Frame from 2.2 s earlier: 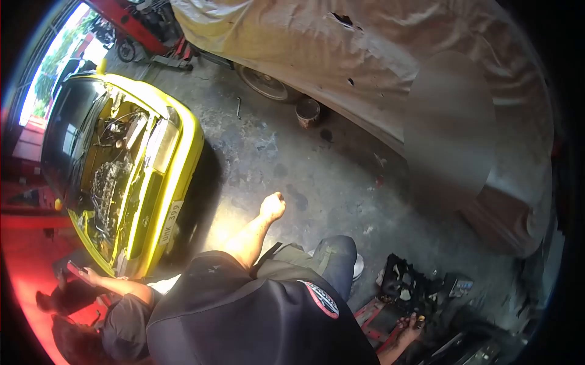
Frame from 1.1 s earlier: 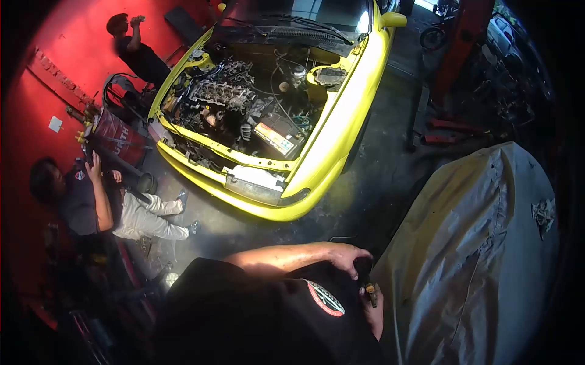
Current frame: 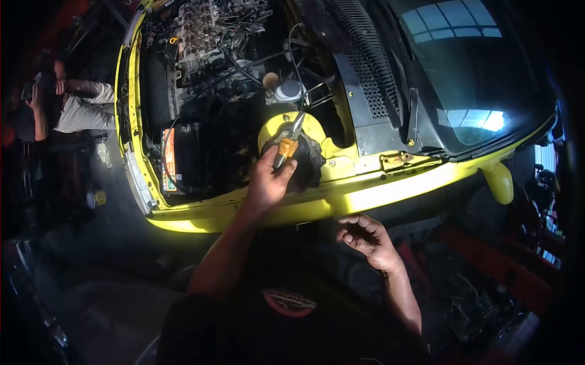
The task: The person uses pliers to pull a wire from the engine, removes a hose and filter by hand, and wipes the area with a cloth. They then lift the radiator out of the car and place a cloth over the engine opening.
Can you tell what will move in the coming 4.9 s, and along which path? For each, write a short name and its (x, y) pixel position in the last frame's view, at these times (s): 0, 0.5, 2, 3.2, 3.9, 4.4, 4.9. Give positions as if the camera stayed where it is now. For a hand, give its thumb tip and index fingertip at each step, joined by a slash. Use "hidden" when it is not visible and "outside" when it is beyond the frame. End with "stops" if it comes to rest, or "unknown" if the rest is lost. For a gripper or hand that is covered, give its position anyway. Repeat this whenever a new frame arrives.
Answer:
orange-handled pliers: (288, 146) (209, 171) (226, 55) stops
left hand: (292, 161)/(289, 151) (221, 178)/(211, 177) (230, 60)/(231, 61) (231, 59)/(231, 60) (236, 55)/(237, 60) (233, 57)/(225, 61) (237, 57)/(225, 63)
right hand: (346, 238)/(340, 223) (222, 124)/(221, 122) (225, 141)/(227, 137) (228, 138)/(231, 133) stops

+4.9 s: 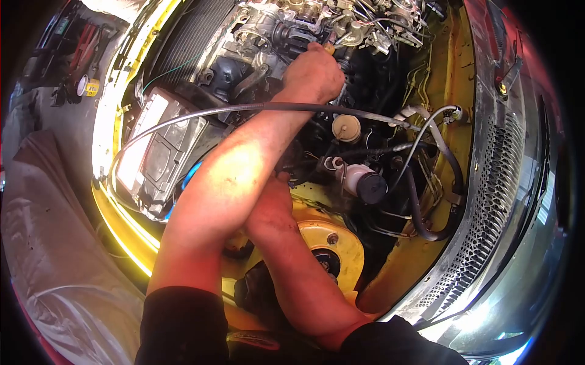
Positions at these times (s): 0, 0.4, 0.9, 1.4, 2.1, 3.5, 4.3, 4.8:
left hand: (339, 66)/(312, 59) (341, 60)/(325, 66) (342, 60)/(329, 70) (343, 61)/(331, 65) (342, 60)/(320, 62) (320, 45)/(341, 60) (338, 62)/(341, 61) (324, 75)/(312, 62)
right hand: (234, 196)/(243, 178) (238, 199)/(244, 180) (237, 204)/(246, 181) (240, 207)/(253, 182) (242, 199)/(250, 180) (239, 207)/(251, 180) (243, 215)/(254, 181) (241, 201)/(252, 182)

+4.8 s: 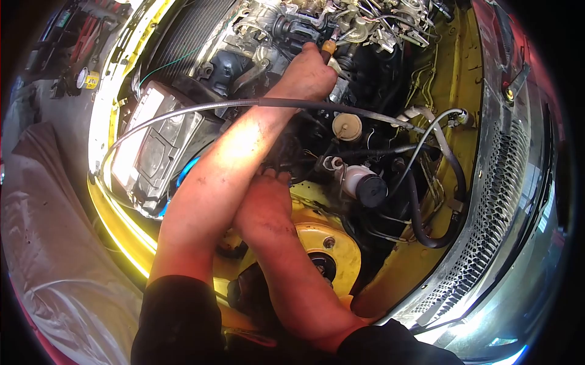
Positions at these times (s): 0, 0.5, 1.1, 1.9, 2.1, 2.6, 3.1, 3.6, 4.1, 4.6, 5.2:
orange-handled pliers: (328, 48) (330, 46) (332, 53) (325, 46) (295, 66) (141, 144) (145, 150) stops
long grey cable with black sleeve: (265, 101) (265, 101) (265, 101) (265, 101) (265, 101) (265, 101) (271, 88) (265, 76) (267, 88) (265, 90) (266, 96)
left hand: (326, 71)/(314, 57) (327, 74)/(314, 52) (325, 79)/(317, 66) (330, 73)/(327, 69) (300, 89)/(289, 84) (157, 157)/(138, 154) (337, 38)/(338, 30) (342, 34)/(341, 25) (329, 54)/(323, 57) (331, 53)/(325, 62) (331, 57)/(321, 62)
right hand: (236, 200)/(247, 181) (234, 202)/(246, 179) (233, 206)/(242, 184) (226, 213)/(237, 183) (213, 219)/(219, 196) (196, 175)/(211, 155) (262, 105)/(269, 93) (261, 106)/(277, 90) (253, 108)/(269, 94) (248, 103)/(258, 94) (253, 98)/(256, 93)

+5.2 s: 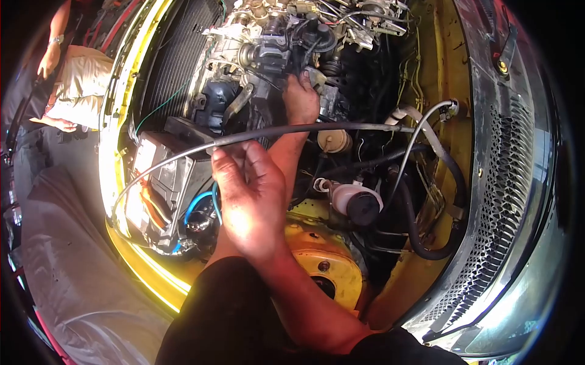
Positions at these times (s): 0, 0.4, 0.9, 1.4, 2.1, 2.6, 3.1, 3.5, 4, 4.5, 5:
orange-handled pliers: (150, 199) (150, 199) (150, 199) (150, 199) (150, 199) (150, 199) (150, 199) (150, 199) (150, 199) (133, 190) (158, 159)
long grey cable with black sleeve: (238, 138) (241, 128) (246, 152) (247, 152) (245, 147) (244, 148) (241, 146) (242, 147) (234, 144) (242, 147) (227, 161)
left hand: (305, 73)/(298, 79) (305, 69)/(301, 79) (305, 68)/(301, 81) (305, 70)/(302, 81) (306, 68)/(301, 78) (305, 69)/(300, 80) (305, 72)/(299, 83) (304, 74)/(298, 83) (304, 91)/(292, 89) (163, 195)/(136, 187) (178, 184)/(158, 174)
right hand: (213, 156)/(218, 146) (215, 159)/(235, 119) (236, 148)/(228, 141) (255, 144)/(228, 143) (255, 133)/(226, 137) (256, 132)/(225, 136) (257, 134)/(225, 137) (254, 133)/(224, 137) (252, 136)/(222, 139) (242, 168)/(225, 140) (244, 175)/(242, 129)

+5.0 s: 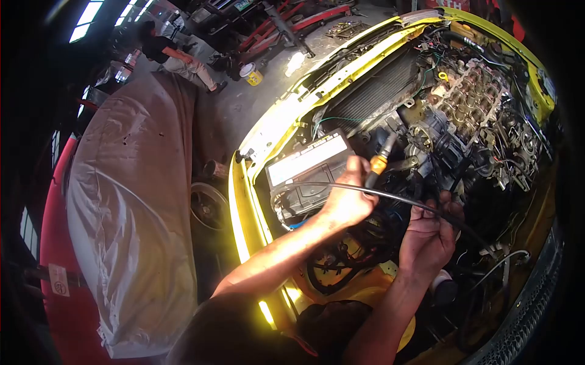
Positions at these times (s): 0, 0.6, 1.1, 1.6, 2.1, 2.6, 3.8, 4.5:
orange-handled pliers: (378, 164) (422, 192) (420, 204) (460, 190) (474, 177) (472, 190) (468, 183) (478, 192)
long grey cable with black sleeve: (416, 203) (425, 210) (431, 220) (438, 254) (437, 262) (437, 262) (436, 262) (433, 262)
left hand: (369, 190)/(363, 171) (405, 217)/(407, 207) (408, 224)/(408, 214) (443, 206)/(442, 201) (463, 184)/(453, 182) (462, 189)/(463, 190) (456, 192)/(451, 185) (463, 185)/(472, 192)
right hand: (446, 219)/(459, 197) (470, 213)/(451, 188) (472, 212)/(453, 190) (449, 206)/(464, 198) (446, 208)/(461, 199) (448, 207)/(461, 199) (446, 206)/(458, 198) (439, 202)/(456, 198)

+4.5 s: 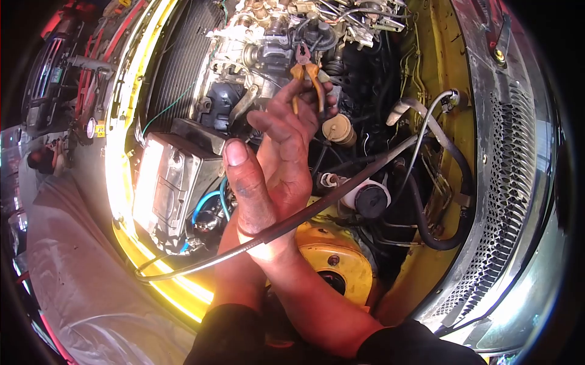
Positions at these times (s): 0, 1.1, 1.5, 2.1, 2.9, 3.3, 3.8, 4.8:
orange-handled pliers: (306, 75) (308, 76) (293, 68) (298, 77) (304, 75) (300, 74) (300, 77) (291, 69)
left hand: (296, 79)/(316, 77) (298, 85)/(319, 80) (298, 84)/(282, 80) (301, 88)/(299, 87) (301, 83)/(317, 79) (307, 85)/(296, 87) (299, 79)/(307, 78) (299, 82)/(281, 82)
right hand: (220, 153)/(255, 119) (233, 150)/(248, 120) (229, 152)/(249, 118) (230, 152)/(245, 120) (222, 156)/(243, 122) (218, 158)/(241, 122) (217, 158)/(238, 121) (208, 161)/(236, 122)

